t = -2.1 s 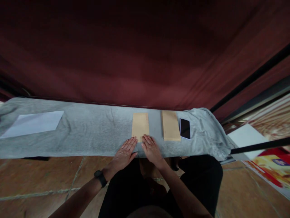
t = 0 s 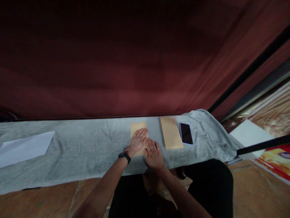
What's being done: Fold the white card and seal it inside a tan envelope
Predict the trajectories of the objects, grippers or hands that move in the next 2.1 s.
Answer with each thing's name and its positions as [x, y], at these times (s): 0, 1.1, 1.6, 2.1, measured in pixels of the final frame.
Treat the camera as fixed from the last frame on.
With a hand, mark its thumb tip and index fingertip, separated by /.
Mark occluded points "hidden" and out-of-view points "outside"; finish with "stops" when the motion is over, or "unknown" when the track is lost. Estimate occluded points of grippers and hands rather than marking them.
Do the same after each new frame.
tan envelope: [139, 138] hidden [156, 129] [173, 133]
right hand: [146, 150]/[146, 142] [149, 154]/[150, 145] [181, 153]/[178, 144] [192, 139]/[193, 136]

